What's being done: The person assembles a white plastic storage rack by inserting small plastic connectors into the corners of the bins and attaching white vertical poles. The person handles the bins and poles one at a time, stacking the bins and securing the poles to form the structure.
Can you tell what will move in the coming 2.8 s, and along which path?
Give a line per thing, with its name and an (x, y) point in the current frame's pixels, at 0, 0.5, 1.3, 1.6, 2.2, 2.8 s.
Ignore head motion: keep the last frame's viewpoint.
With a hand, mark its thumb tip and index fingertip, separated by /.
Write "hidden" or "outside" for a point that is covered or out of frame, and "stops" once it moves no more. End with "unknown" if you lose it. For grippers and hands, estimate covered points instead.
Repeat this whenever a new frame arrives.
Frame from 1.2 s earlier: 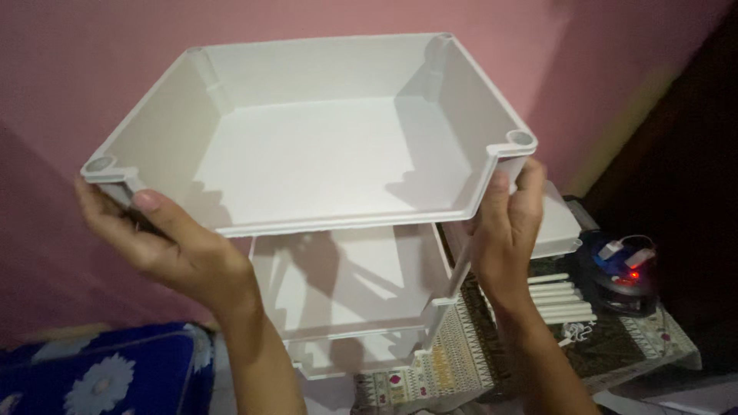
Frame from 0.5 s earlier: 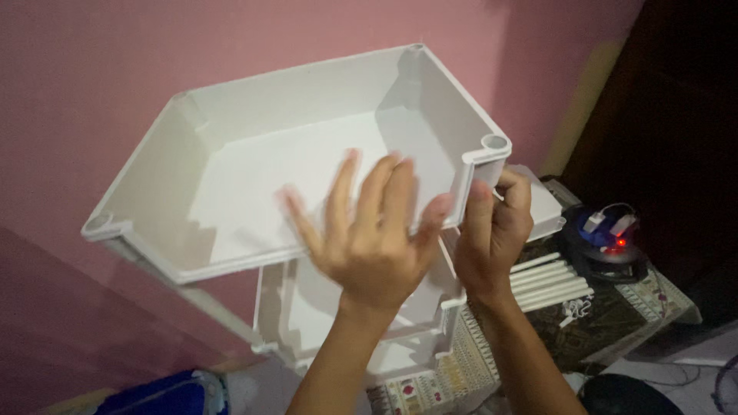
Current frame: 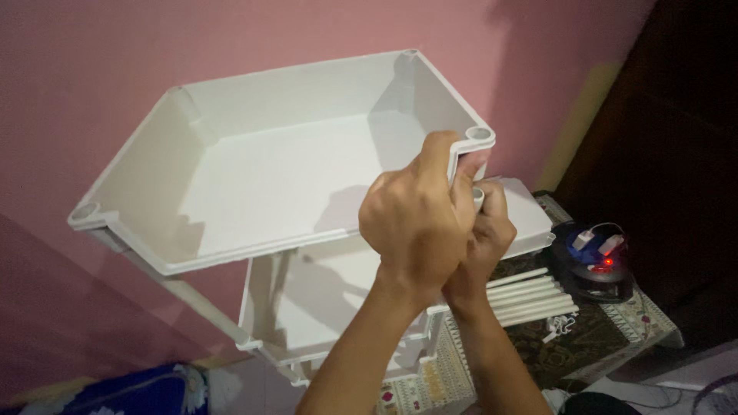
white plastic storage bin: (295, 165) (295, 160) (346, 159) (319, 160) (328, 155) (409, 138)
left hand: (482, 158)/(462, 155) (442, 174)/(427, 150) (193, 262)/(252, 283) (179, 258)/(242, 270) (193, 222)/(245, 223) (196, 112)/(248, 123)
right hand: (453, 188)/(462, 205) (472, 174)/(463, 185) (322, 265)/(322, 222) (196, 262)/(237, 241) (250, 202)/(281, 227) (164, 135)/(246, 158)

